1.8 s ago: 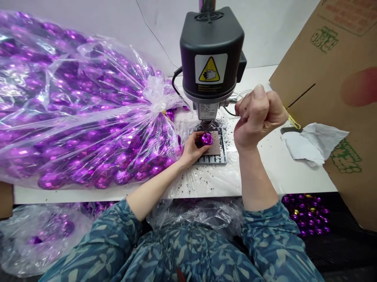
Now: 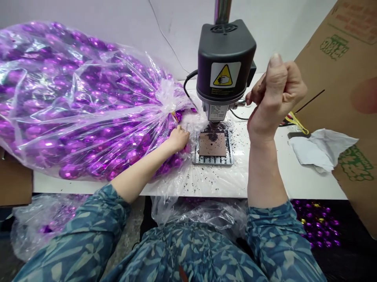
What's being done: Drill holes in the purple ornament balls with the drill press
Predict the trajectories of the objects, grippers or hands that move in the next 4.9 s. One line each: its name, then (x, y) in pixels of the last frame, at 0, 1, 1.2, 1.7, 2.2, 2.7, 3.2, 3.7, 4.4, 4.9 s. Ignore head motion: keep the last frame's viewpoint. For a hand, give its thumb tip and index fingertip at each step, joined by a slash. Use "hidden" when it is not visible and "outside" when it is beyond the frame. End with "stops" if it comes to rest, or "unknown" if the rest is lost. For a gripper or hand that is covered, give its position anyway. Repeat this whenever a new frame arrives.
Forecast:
drill press feed lever: (250, 99) (253, 101) (253, 101) (251, 105) (247, 112) (250, 106) (250, 96) (251, 93) (254, 96) (252, 97)
purple ornament ball: hidden (205, 141) (209, 140) (213, 141) (213, 142) (213, 141) (194, 207) hidden hidden hidden
purple ornament ball: hidden (183, 138) (183, 138) (183, 138) (183, 138) (183, 138) (183, 138) (187, 131) (208, 142) (206, 135)
left hand: (188, 140)/(185, 139) (208, 141)/(199, 137) (211, 141)/(202, 136) (216, 148)/(210, 137) (216, 148)/(210, 136) (217, 147)/(209, 137) (200, 193)/(206, 187) (190, 133)/(191, 127) (203, 134)/(206, 135) (208, 135)/(202, 130)
right hand: (281, 50)/(266, 91) (295, 64)/(269, 94) (297, 65)/(269, 94) (286, 77)/(266, 107) (260, 110)/(255, 131) (270, 84)/(259, 116) (283, 22)/(272, 77) (271, 40)/(270, 78) (288, 32)/(270, 85) (295, 35)/(270, 84)

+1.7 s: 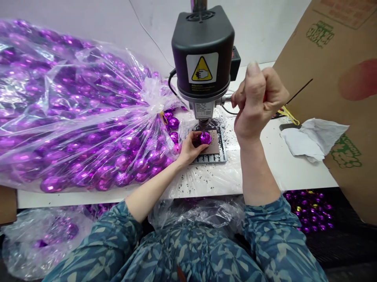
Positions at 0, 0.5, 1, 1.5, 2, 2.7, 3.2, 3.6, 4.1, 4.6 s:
drill press feed lever: (235, 99) (233, 106) (235, 100) (234, 89) (235, 86) (237, 88) (236, 90) (236, 90) (236, 90) (235, 96)
purple ornament ball: (205, 139) (205, 139) (205, 138) (189, 209) hidden hidden hidden hidden hidden hidden
purple ornament ball: (174, 138) (174, 138) (174, 138) (174, 138) (177, 130) (199, 140) (197, 133) (202, 135) (205, 137) (205, 138)
left hand: (209, 145)/(202, 134) (209, 145)/(202, 134) (209, 144)/(201, 134) (194, 193)/(200, 186) (180, 132)/(181, 125) (193, 132)/(197, 132) (199, 133)/(193, 127) (204, 137)/(198, 127) (207, 143)/(202, 131) (209, 144)/(202, 133)
right hand: (266, 64)/(252, 100) (245, 104)/(243, 126) (252, 73)/(246, 110) outside/(255, 66) (251, 24)/(253, 67) (265, 9)/(254, 75) (273, 12)/(254, 74) (254, 26)/(255, 77) (255, 33)/(258, 79) (272, 55)/(251, 89)

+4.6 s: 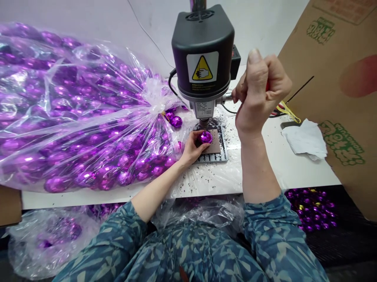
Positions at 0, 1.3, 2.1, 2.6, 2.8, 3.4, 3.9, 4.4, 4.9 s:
drill press feed lever: (236, 95) (235, 101) (237, 80) (235, 80) (236, 80) (237, 76) (238, 75) (237, 77) (237, 80)
purple ornament ball: (206, 138) (207, 138) (192, 145) (182, 153) (184, 160) hidden hidden hidden hidden
purple ornament ball: (177, 122) (177, 122) (177, 122) (177, 122) (177, 122) (177, 122) (177, 111) (197, 142) (204, 136)
left hand: (210, 144)/(203, 133) (211, 144)/(202, 133) (198, 152)/(190, 136) (174, 145)/(190, 148) (175, 151)/(191, 150) (182, 175)/(194, 178) (181, 115)/(183, 109) (199, 142)/(193, 136) (207, 141)/(200, 131)
right hand: (272, 53)/(252, 88) (253, 83)/(249, 116) (250, 14)/(251, 52) outside/(249, 55) outside/(248, 54) outside/(247, 56) outside/(246, 60) outside/(248, 60) outside/(251, 58)

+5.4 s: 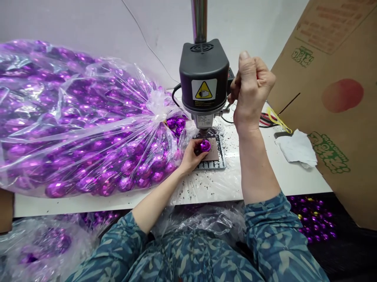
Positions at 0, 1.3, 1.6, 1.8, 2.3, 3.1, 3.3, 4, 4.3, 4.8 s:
drill press feed lever: (232, 99) (227, 116) (227, 117) (231, 109) (228, 102) (229, 99) (230, 95) stops
purple ornament ball: (205, 146) (205, 146) (205, 146) (205, 146) (192, 222) hidden hidden hidden hidden hidden
purple ornament ball: hidden hidden hidden hidden hidden (184, 137) (191, 147) (193, 148) (197, 145) (203, 145)
left hand: (208, 152)/(202, 141) (209, 152)/(203, 140) (209, 152)/(203, 140) (209, 151)/(202, 141) (204, 216)/(210, 205) (182, 130)/(185, 127) (187, 142)/(192, 143) (195, 148)/(192, 142) (199, 145)/(195, 136) (205, 152)/(201, 139)
right hand: (260, 28)/(245, 83) (240, 120)/(243, 138) (239, 118)/(240, 137) (250, 68)/(242, 108) (254, 34)/(247, 87) (247, 43)/(244, 87) (237, 27)/(240, 72) (239, 41)/(238, 69) (243, 42)/(238, 68) (251, 19)/(239, 68)

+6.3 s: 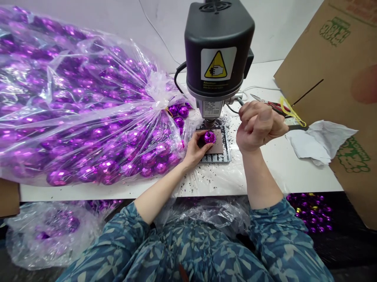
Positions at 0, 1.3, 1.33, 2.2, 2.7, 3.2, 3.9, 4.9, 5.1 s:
drill press feed lever: (241, 103) (249, 91) (249, 91) (252, 93) (251, 94) (255, 94) (251, 95) (242, 105) (244, 101)
purple ornament ball: hidden hidden hidden (203, 141) (196, 143) (202, 139) (209, 138) stops
left hand: (213, 143)/(207, 132) (181, 122)/(185, 118) (181, 122)/(186, 119) (198, 134)/(203, 135) (195, 133)/(200, 141) (207, 142)/(200, 133) (213, 145)/(206, 132) stops
right hand: (266, 109)/(251, 133) (295, 30)/(261, 89) (295, 30)/(261, 89) (313, 34)/(263, 87) (296, 38)/(260, 84) (323, 43)/(261, 84) (294, 44)/(251, 85) (256, 119)/(249, 136) (266, 96)/(250, 125)

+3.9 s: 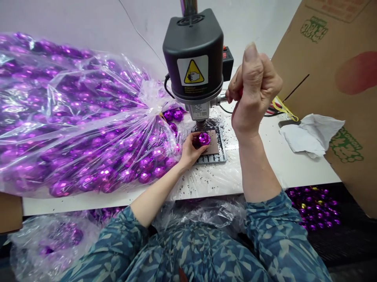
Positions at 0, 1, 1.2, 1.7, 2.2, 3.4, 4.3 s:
drill press feed lever: (230, 95) (226, 105) (226, 101) (228, 94) (228, 93) (230, 94) (226, 103)
purple ornament ball: (204, 139) (205, 139) (204, 139) (194, 218) hidden hidden hidden
left hand: (208, 145)/(201, 134) (209, 146)/(201, 134) (209, 145)/(201, 134) (206, 211)/(206, 199) (181, 135)/(182, 133) (209, 144)/(203, 133) (209, 143)/(203, 133)
right hand: (255, 48)/(231, 85) (239, 117)/(237, 134) (243, 95)/(236, 123) (258, 42)/(242, 88) (255, 39)/(242, 86) (260, 51)/(232, 79) (243, 109)/(238, 129)

